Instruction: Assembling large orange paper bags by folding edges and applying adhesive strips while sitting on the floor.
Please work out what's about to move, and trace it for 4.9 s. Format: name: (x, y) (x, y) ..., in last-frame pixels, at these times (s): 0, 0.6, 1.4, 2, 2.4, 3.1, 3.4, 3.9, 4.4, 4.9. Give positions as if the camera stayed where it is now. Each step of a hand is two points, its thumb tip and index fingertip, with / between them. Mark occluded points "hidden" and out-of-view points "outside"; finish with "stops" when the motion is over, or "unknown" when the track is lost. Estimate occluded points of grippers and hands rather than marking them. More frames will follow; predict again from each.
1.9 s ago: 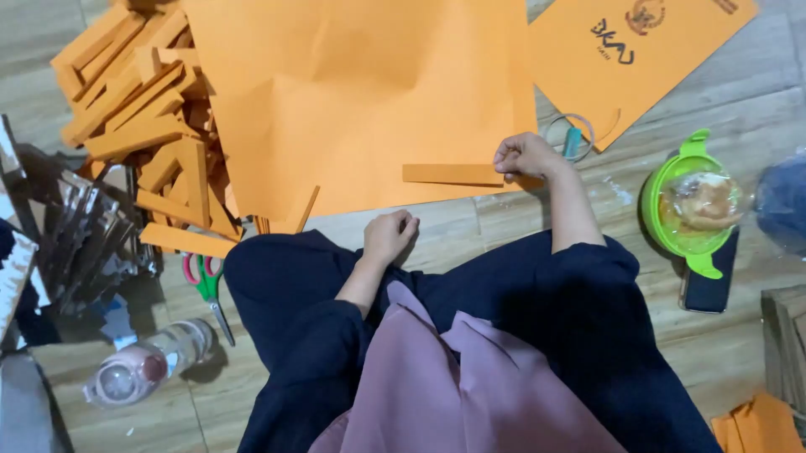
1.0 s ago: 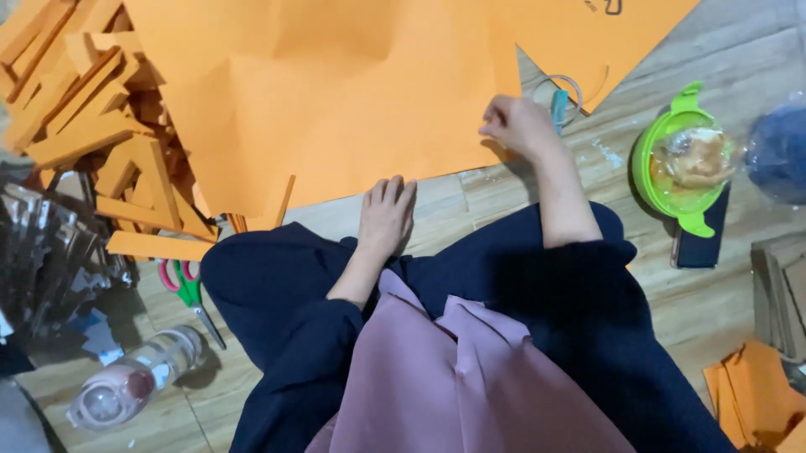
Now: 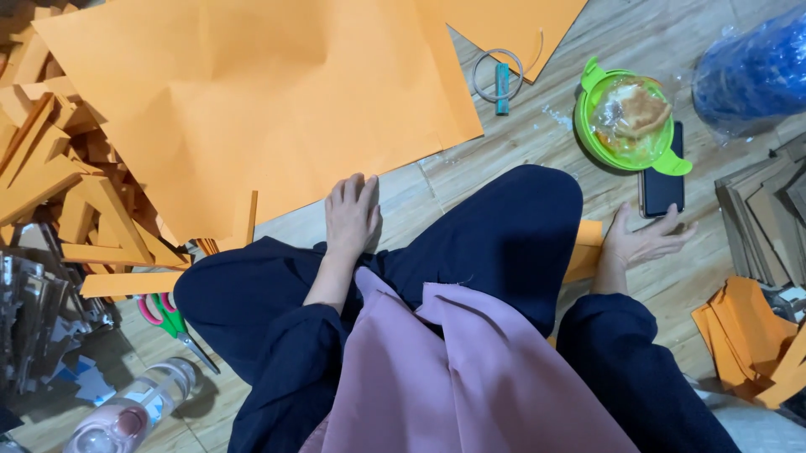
folded orange paper strip with white adhesive backing: (414, 136) (414, 136) (414, 136) (375, 159) (364, 160) (345, 168) (345, 168) (345, 168) (345, 168) (326, 148)
large plain orange paper sheet: (270, 97) (270, 97) (270, 97) (270, 97) (270, 97) (270, 97) (272, 89) (242, 76) (237, 100) (239, 107)
small teal cutter: (502, 89) (502, 89) (502, 89) (502, 89) (502, 89) (502, 89) (502, 89) (492, 96) (480, 104) (470, 95)
thin tape roll: (497, 76) (497, 76) (497, 76) (497, 76) (497, 76) (497, 76) (497, 76) (484, 88) (469, 103) (460, 98)
left hand: (374, 207)/(373, 180) (375, 208)/(374, 179) (371, 210)/(369, 181) (329, 182)/(326, 179) (339, 189)/(334, 188) (307, 181)/(294, 178) (196, 204)/(130, 219) (84, 208)/(64, 205) (254, 175)/(234, 160) (314, 180)/(308, 163)
right hand: (630, 201)/(675, 205) (631, 201)/(668, 199) (641, 209)/(739, 163) (430, 146)/(447, 133) (426, 150)/(436, 147) (433, 123)/(453, 112) (462, 112)/(475, 99) (459, 106)/(468, 97) (435, 114)/(442, 105) (394, 140)/(401, 121)

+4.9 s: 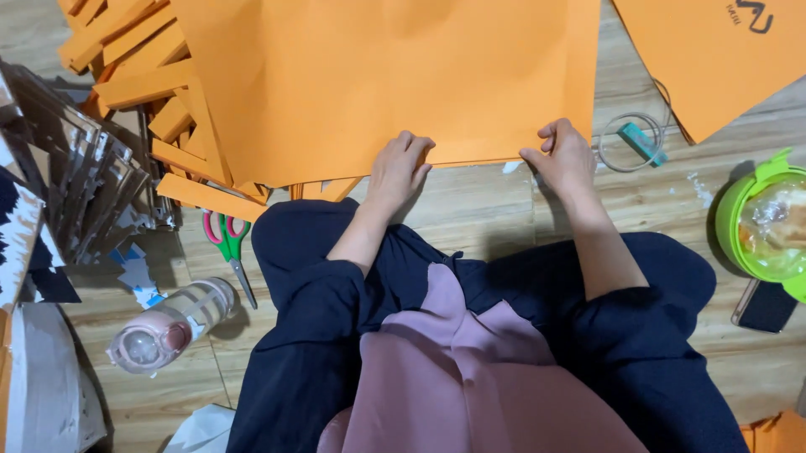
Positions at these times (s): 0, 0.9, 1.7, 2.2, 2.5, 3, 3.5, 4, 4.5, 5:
folded orange paper strip with white adhesive backing: (481, 152) (482, 154) (467, 137) (476, 148) stops
left hand: (430, 165)/(430, 146) (432, 167)/(429, 161) (418, 141)/(412, 123) (433, 155)/(427, 140) (449, 176)/(445, 131) (433, 161)/(427, 162) stops
right hand: (528, 154)/(545, 137) (532, 158)/(537, 150) (540, 134)/(526, 140) (522, 154)/(516, 145) (530, 142)/(523, 136) (533, 153)/(543, 150) stops

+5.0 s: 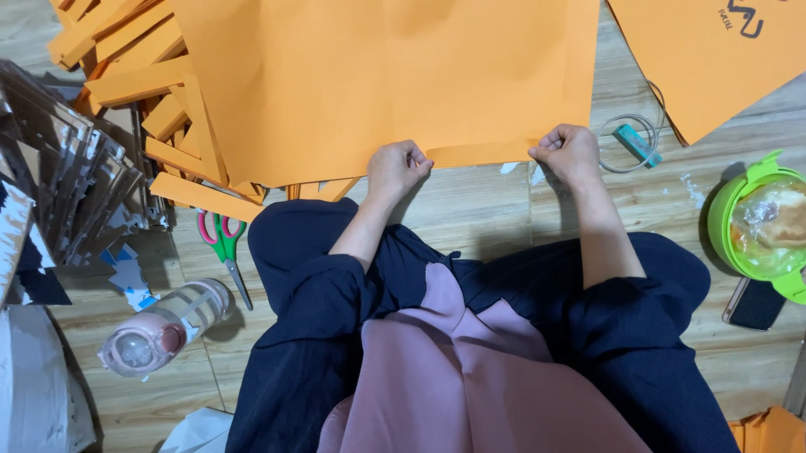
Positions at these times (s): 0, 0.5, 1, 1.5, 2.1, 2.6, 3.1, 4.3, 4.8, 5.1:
folded orange paper strip with white adhesive backing: (480, 154) (480, 153) (461, 158) (456, 208) (460, 191) (449, 197) (448, 200) (506, 200) (479, 152) (479, 155)
left hand: (429, 165)/(421, 166) (430, 166)/(421, 165) (388, 143)/(397, 144) (442, 201)/(437, 171) (442, 195)/(450, 172) (445, 199)/(448, 161) (444, 199)/(445, 158) (447, 190)/(449, 173) (432, 174)/(436, 175) (435, 178)/(439, 180)
right hand: (534, 155)/(541, 149) (534, 153)/(541, 148) (526, 159)/(525, 157) (508, 201)/(505, 204) (446, 199)/(446, 198) (449, 195)/(452, 192) (456, 191)/(456, 190) (460, 185)/(456, 180) (445, 195)/(447, 191) (443, 195)/(447, 192)

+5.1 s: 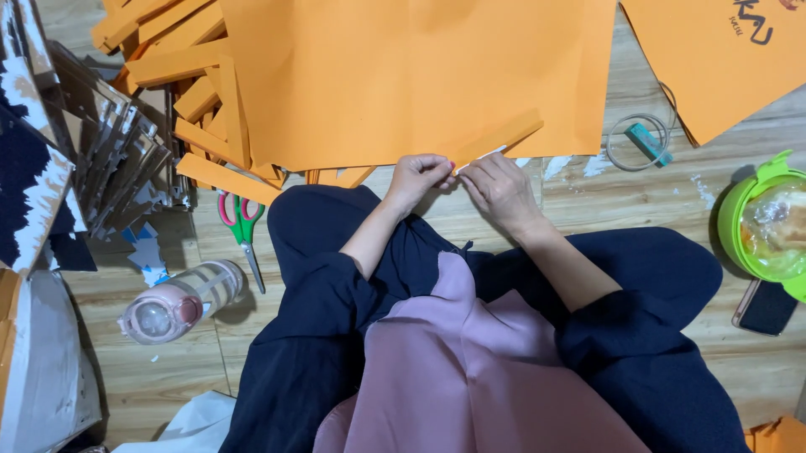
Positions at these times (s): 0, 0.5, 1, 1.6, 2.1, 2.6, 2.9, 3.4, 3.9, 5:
folded orange paper strip with white adhesive backing: (496, 141) (494, 135) (493, 137) (493, 136) (491, 134) (503, 140) (493, 142) (497, 147) (494, 149) (504, 157)

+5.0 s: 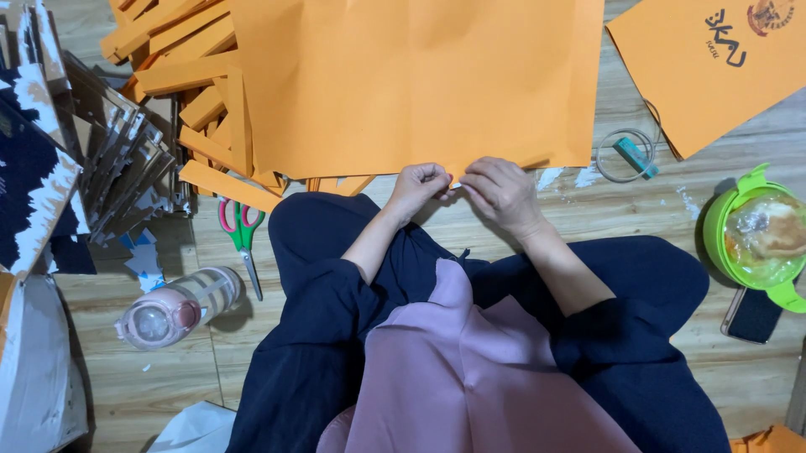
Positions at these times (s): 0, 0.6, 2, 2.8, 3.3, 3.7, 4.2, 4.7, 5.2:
folded orange paper strip with white adhesive backing: (500, 167) (495, 166) (510, 165) (460, 190) (461, 181) (463, 182) (463, 181) (465, 180) (454, 171)
left hand: (453, 178)/(451, 182) (452, 177)/(453, 183) (448, 174)/(450, 178) (463, 186)/(458, 187) (457, 181)/(451, 171) (460, 184)/(455, 171) (460, 183)/(454, 171) (461, 180)/(456, 169) (448, 169)/(443, 162)
right hand: (463, 184)/(463, 179) (463, 187)/(464, 185) (452, 200)/(455, 199) (465, 186)/(467, 166) (469, 178)/(468, 177) (470, 176)/(470, 176) (470, 175)/(471, 175) (475, 173)/(476, 173) (456, 191)/(451, 183)

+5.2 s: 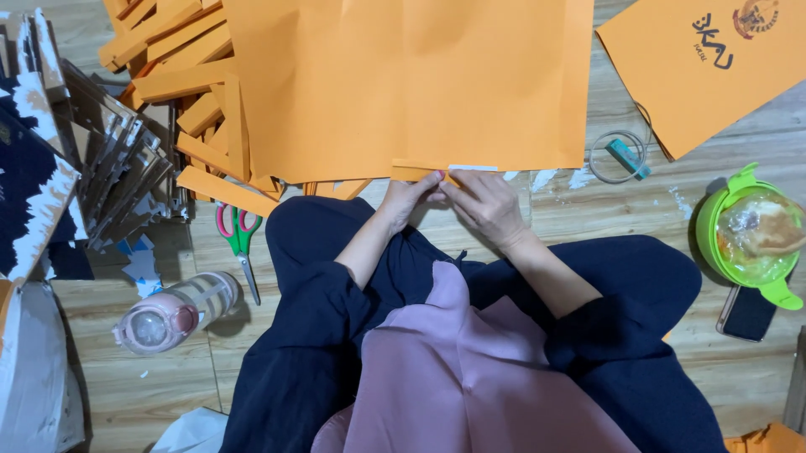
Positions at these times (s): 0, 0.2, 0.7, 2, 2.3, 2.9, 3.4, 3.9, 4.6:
folded orange paper strip with white adhesive backing: (447, 174) (444, 174) (502, 162) (497, 195) (502, 184) (491, 182) (490, 178) stops
left hand: (441, 172)/(438, 166) (438, 174)/(434, 175) (455, 191)/(457, 186) (451, 193)/(449, 196) (451, 189)/(460, 192) (443, 185)/(444, 188) (445, 184)/(446, 187) (445, 183)/(447, 185) (436, 174)/(437, 175)
right hand: (449, 193)/(444, 185) (481, 172)/(488, 148) (489, 167)/(490, 178) (463, 198)/(463, 186) (465, 191)/(466, 169) (453, 188)/(458, 186) (452, 188)/(456, 186) (455, 186)/(459, 186) (486, 176)/(489, 165)

